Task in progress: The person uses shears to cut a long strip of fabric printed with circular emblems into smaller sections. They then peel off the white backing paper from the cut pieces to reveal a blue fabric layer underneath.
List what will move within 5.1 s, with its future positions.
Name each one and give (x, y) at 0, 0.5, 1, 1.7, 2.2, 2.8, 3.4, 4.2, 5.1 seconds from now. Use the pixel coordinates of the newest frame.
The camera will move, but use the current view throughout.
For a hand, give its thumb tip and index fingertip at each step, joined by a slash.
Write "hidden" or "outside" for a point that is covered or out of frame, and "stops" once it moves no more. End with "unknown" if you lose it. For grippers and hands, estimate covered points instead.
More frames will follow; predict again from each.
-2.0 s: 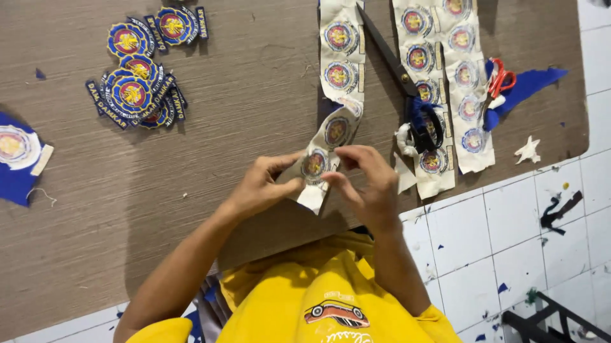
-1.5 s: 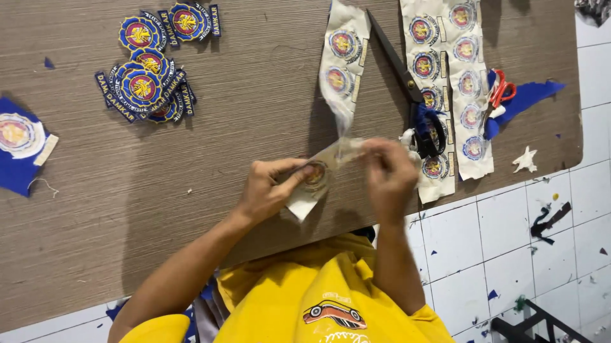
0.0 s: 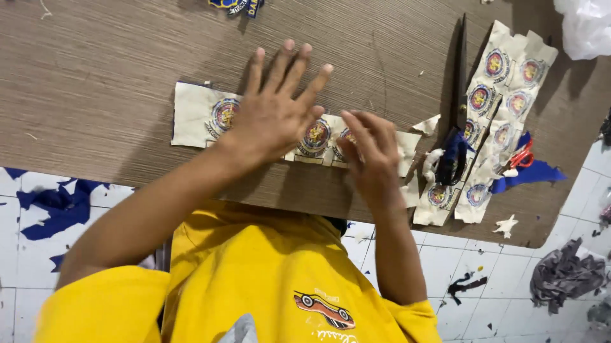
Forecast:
blue fabric strip with emblems and white backing: (294, 131) (285, 130) (284, 118) stops
left hand: (324, 108)/(331, 64) (324, 110)/(333, 68) (359, 128)/(376, 71) (349, 127)/(368, 70) (348, 123)/(371, 71) (352, 126)/(375, 64) (364, 129)/(376, 82) (366, 131)/(387, 81) (382, 152)/(390, 94)
right hand: (339, 137)/(346, 113) (352, 224)/(344, 222) (366, 141)/(372, 122) (363, 142)/(366, 137) (353, 130)/(360, 124) (357, 159)/(371, 128) (356, 152)/(358, 152) (405, 174)/(406, 169) (392, 170)/(403, 162)

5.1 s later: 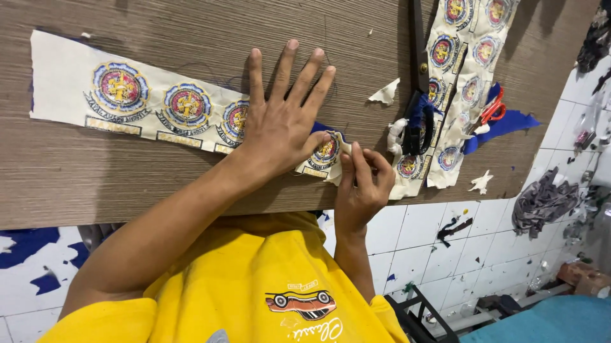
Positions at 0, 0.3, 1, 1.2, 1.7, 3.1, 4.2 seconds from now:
blue fabric strip with emblems and white backing: (205, 112) (204, 110) (202, 110) (202, 110) (202, 109) (208, 129) (216, 131)
left hand: (334, 136)/(332, 66) (334, 136)/(334, 65) (333, 140)/(334, 71) (331, 138)/(334, 70) (335, 132)/(342, 74) (358, 117)/(363, 69) (299, 144)/(296, 144)
right hand: (348, 154)/(358, 145) (344, 154)/(350, 160) (348, 153)/(351, 149) (352, 154)/(351, 155) (339, 147)/(341, 147) (295, 223)/(297, 200) (326, 136)/(335, 128)

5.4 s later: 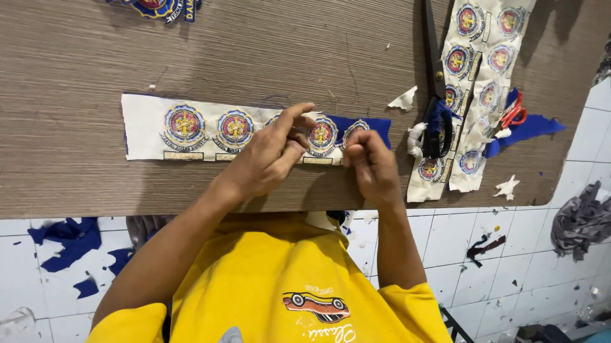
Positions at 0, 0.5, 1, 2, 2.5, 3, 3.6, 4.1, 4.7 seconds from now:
left hand: (294, 145)/(313, 104) (301, 131)/(307, 100) (315, 144)/(319, 114) (326, 150)/(329, 143) (324, 150)/(328, 144) (315, 150)/(327, 146) (283, 94)/(293, 98) (221, 82)/(274, 97) (263, 146)/(244, 103)
right hand: (352, 146)/(344, 150) (327, 152)/(331, 153) (387, 197)/(381, 209) (342, 175)/(341, 176) (345, 172)/(342, 176) (314, 246)/(318, 255) (319, 240)/(290, 206) (399, 123)/(413, 91) (363, 138)/(358, 147)

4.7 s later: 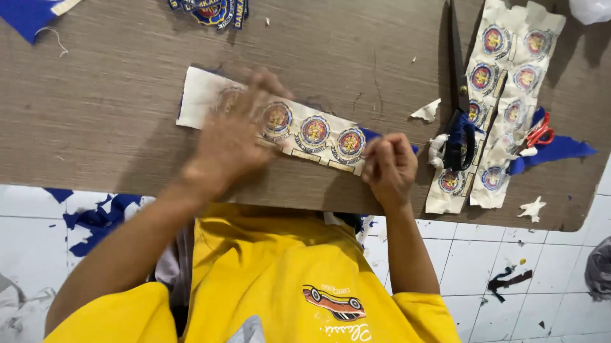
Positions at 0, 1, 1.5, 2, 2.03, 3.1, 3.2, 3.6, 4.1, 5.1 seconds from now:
blue fabric strip with emblems and white backing: (296, 129) (298, 131) (293, 132) (297, 134) (296, 134) (284, 143) (287, 144) (277, 148) (278, 149) (268, 147)
left hand: (289, 144)/(275, 104) (309, 199)/(306, 170) (302, 202)/(317, 158) (286, 199)/(286, 137) (269, 177)/(258, 114) (236, 121)/(240, 92) (236, 125)/(241, 93) (212, 94)/(223, 69) (205, 131)/(205, 127) (175, 95)/(176, 101)
right hand: (385, 142)/(380, 150) (317, 146)/(315, 139) (298, 160)/(296, 159) (297, 181)/(305, 126) (297, 181)/(305, 127) (232, 141)/(238, 137) (234, 143)/(244, 142) (236, 156)/(242, 146) (246, 152)/(251, 146) (320, 213)/(333, 228)

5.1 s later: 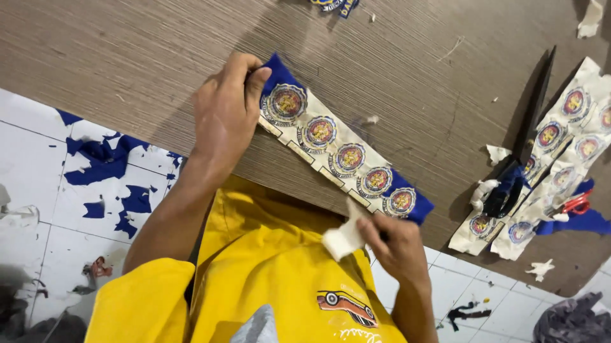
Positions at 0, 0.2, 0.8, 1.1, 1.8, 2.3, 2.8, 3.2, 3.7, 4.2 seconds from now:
blue fabric strip with emblems and white backing: (339, 148) (337, 145) (324, 139) (324, 145) (315, 137) (314, 135) (315, 136) (312, 139) (311, 148) (307, 162)
wide torn piece of white backing paper: (345, 236) (333, 237) (315, 229) stops
left hand: (267, 69)/(260, 73) (261, 62)/(252, 41) (312, 64)/(305, 12) (320, 70)/(310, 14) (344, 89)/(338, 37) (344, 88)/(341, 35) (346, 89)/(339, 37) (342, 87)/(340, 36) (355, 105)/(358, 59) (352, 113)/(357, 66)
right hand: (361, 225)/(368, 242) (355, 229)/(366, 227) (312, 120)/(314, 126) (324, 239)/(332, 227) (333, 132)/(346, 119) (338, 134)/(339, 137) (327, 122)/(335, 119) (312, 173)/(322, 166) (309, 157)/(321, 151) (305, 179)/(304, 184)

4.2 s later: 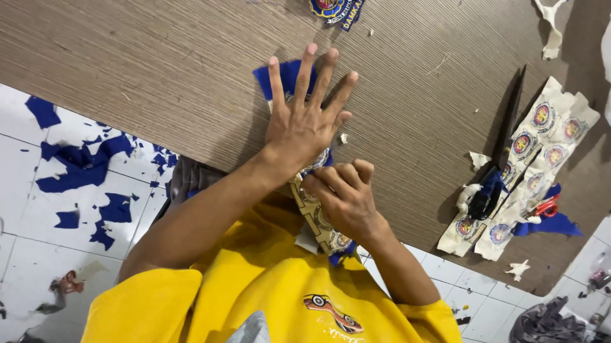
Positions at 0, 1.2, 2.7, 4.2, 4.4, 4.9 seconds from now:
blue fabric strip with emblems and white backing: (310, 162) (316, 91) (314, 94) (375, 132) (383, 137) (383, 141)
left hand: (352, 116)/(358, 73) (364, 65)/(353, 26) (370, 77)/(371, 27) outside (381, 217)/(398, 204) (371, 91)/(394, 31)
right hand: (309, 177)/(308, 182) (340, 316)/(346, 286) (340, 146)/(335, 151) (375, 217)/(388, 206) (384, 175)/(394, 162) (390, 63)/(395, 48)

